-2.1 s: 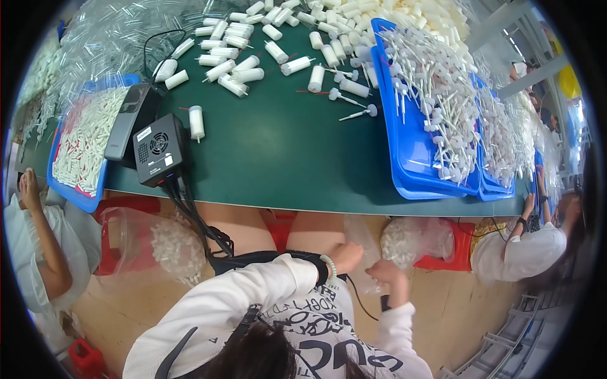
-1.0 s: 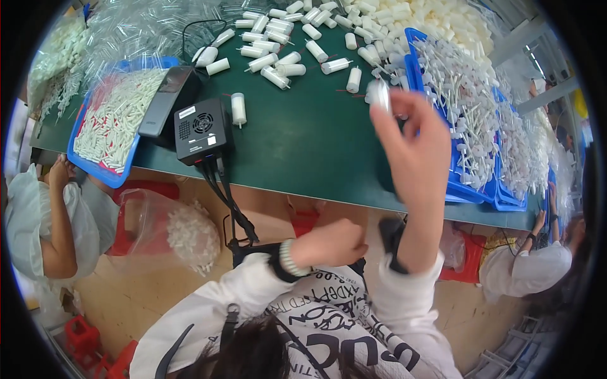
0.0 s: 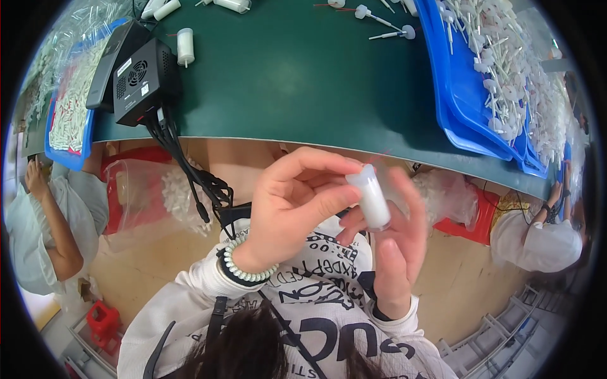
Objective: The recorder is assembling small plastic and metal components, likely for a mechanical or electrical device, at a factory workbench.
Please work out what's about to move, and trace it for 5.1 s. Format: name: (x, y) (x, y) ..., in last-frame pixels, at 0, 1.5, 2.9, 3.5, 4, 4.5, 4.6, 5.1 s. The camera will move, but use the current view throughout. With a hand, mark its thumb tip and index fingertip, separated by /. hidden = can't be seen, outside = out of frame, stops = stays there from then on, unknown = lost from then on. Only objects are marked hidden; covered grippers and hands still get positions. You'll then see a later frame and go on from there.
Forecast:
white cylinder component in clear tube: (372, 197) (384, 216) hidden hidden hidden hidden hidden hidden
white cylinder component in clear tube: (185, 45) (185, 45) (185, 45) (212, 30) (338, 166) (351, 196) (350, 194) (367, 222)
clear plastic bag: (383, 163) (383, 163) (386, 210) (382, 220) (370, 244) stops
left hand: (345, 196)/(348, 171) (390, 212)/(391, 202) (378, 208)/(389, 200) (392, 201)/(399, 187) (306, 183)/(294, 121) (329, 218)/(325, 165) (328, 217)/(319, 164) (341, 237)/(352, 207)
right hand: (390, 226)/(375, 188) (404, 238)/(407, 219) (391, 226)/(391, 218) (212, 35)/(226, 12) (335, 195)/(341, 145) (394, 227)/(404, 195) (386, 215)/(395, 192) (391, 226)/(399, 220)

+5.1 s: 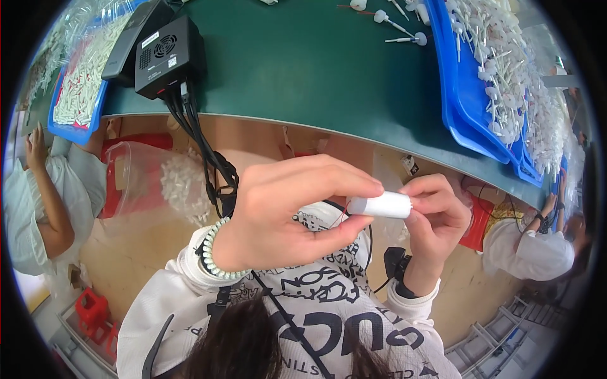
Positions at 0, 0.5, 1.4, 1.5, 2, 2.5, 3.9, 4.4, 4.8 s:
white cylinder component in clear tube: (380, 205) (372, 178) (389, 224) (386, 235) (379, 222) (352, 236) (310, 257) (310, 250) (308, 260)
left hand: (357, 217)/(370, 187) (368, 202)/(376, 140) (382, 263)/(385, 190) (380, 276)/(394, 201) (380, 257)/(390, 187) (357, 274)/(360, 215) (319, 269)/(310, 247) (318, 252)/(307, 239) (308, 265)/(307, 246)
right hand: (399, 212)/(408, 206) (374, 215)/(389, 201) (371, 241)/(389, 227) (370, 251)/(388, 236) (376, 240)/(388, 221) (359, 259)/(365, 244) (324, 272)/(327, 259) (325, 268)/(324, 248) (323, 277)/(320, 259)

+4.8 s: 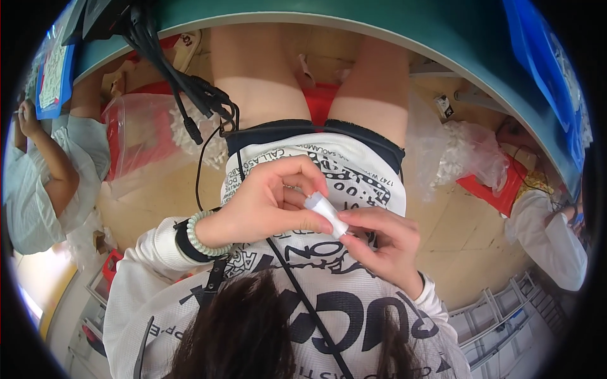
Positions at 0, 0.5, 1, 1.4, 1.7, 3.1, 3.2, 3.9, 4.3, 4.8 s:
white cylinder component in clear tube: (326, 214) (320, 226) (320, 220) (320, 220) (320, 216) (318, 203) (318, 204) (319, 212) (321, 228) (321, 229)
left hand: (326, 222)/(325, 195) (322, 238)/(319, 217) (319, 231)/(316, 209) (321, 231)/(316, 209) (323, 228)/(315, 207) (314, 215)/(310, 193) (312, 211)/(310, 192) (314, 224)/(311, 203) (318, 242)/(315, 223) (320, 243)/(317, 224)
right hand: (345, 236)/(343, 214) (337, 245)/(334, 225) (336, 238)/(335, 214) (336, 238)/(339, 220) (335, 233)/(338, 217) (344, 220)/(352, 213) (347, 221)/(354, 214) (343, 224)/(347, 214) (341, 238)/(344, 231) (339, 237)/(341, 231)

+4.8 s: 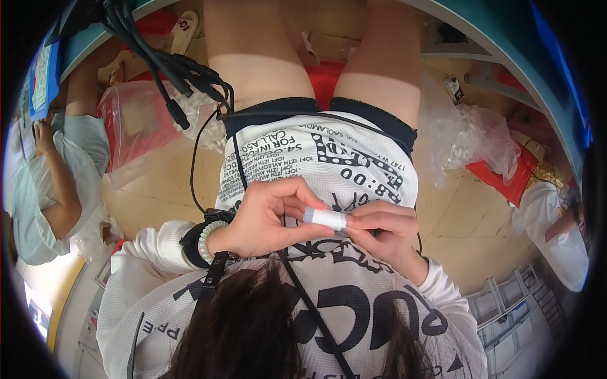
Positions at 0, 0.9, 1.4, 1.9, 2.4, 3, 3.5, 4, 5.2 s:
white cylinder component in clear tube: (325, 218) (322, 216) (321, 217) (320, 217) (310, 205) (319, 205) (310, 195) (310, 198) (360, 195)
left hand: (324, 233)/(321, 213) (324, 231)/(318, 210) (322, 231)/(316, 212) (324, 231)/(320, 212) (322, 225)/(327, 206) (313, 216)/(319, 191) (315, 208)/(315, 185) (314, 207)/(323, 195) (317, 201)/(332, 175)
right hand: (346, 226)/(348, 221) (346, 227)/(346, 216) (351, 237)/(341, 221) (350, 235)/(338, 220) (349, 231)/(339, 215) (334, 223)/(347, 194) (337, 212)/(342, 192) (339, 214)/(346, 188) (353, 210)/(367, 177)

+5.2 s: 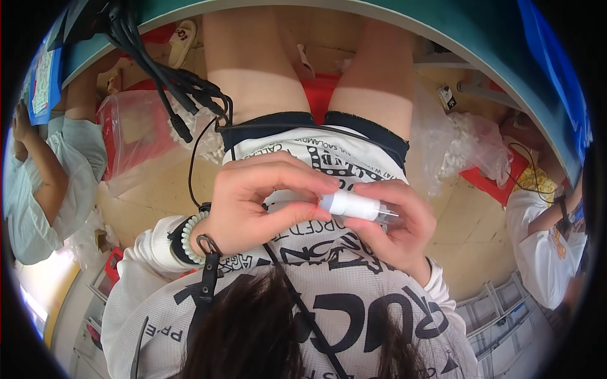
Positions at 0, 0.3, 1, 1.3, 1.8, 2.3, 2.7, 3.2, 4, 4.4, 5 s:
white cylinder component in clear tube: (354, 206) (352, 207) (360, 210) (352, 213) (358, 198) (362, 204) (378, 166) (376, 65) (375, 71) (366, 72) (389, 100)
left hand: (313, 212)/(327, 188) (312, 210)/(329, 190) (318, 216)/(334, 195) (316, 214)/(336, 198) (317, 208)/(327, 173) (321, 205)/(329, 184) (334, 174)/(356, 136) (372, 68)/(396, 65) (365, 70)/(391, 70) (368, 56)/(377, 66) (391, 102)/(401, 72)
right hand: (347, 220)/(360, 189) (341, 228)/(348, 193) (349, 221)/(350, 192) (344, 226)/(339, 200) (356, 216)/(363, 170) (351, 220)/(349, 181) (372, 188)/(362, 151) (394, 68)/(348, 69) (389, 70)/(351, 76) (393, 68)/(328, 75) (403, 112)/(351, 88)

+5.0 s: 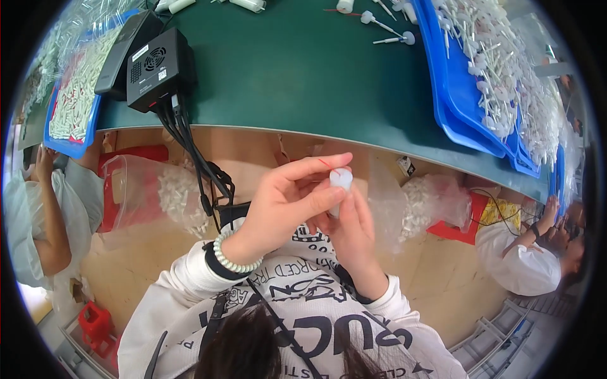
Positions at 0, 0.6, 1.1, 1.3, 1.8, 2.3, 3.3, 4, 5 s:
white cylinder component in clear tube: (340, 188) (377, 227) (382, 232) (379, 229) (374, 228) (360, 225) (381, 267) hidden hidden
left hand: (339, 189)/(347, 169) (349, 229)/(358, 205) (352, 233)/(362, 211) (350, 233)/(362, 211) (350, 231)/(361, 215) (343, 228)/(348, 214) (348, 245)/(356, 223) (253, 107)/(217, 64) unknown
right hand: (348, 193)/(318, 182) (381, 247)/(408, 224) (405, 253)/(415, 237) (395, 244)/(402, 232) (390, 241)/(395, 231) (376, 232)/(375, 220) (377, 264)/(376, 262) (392, 211)/(391, 211) (349, 203)/(353, 200)

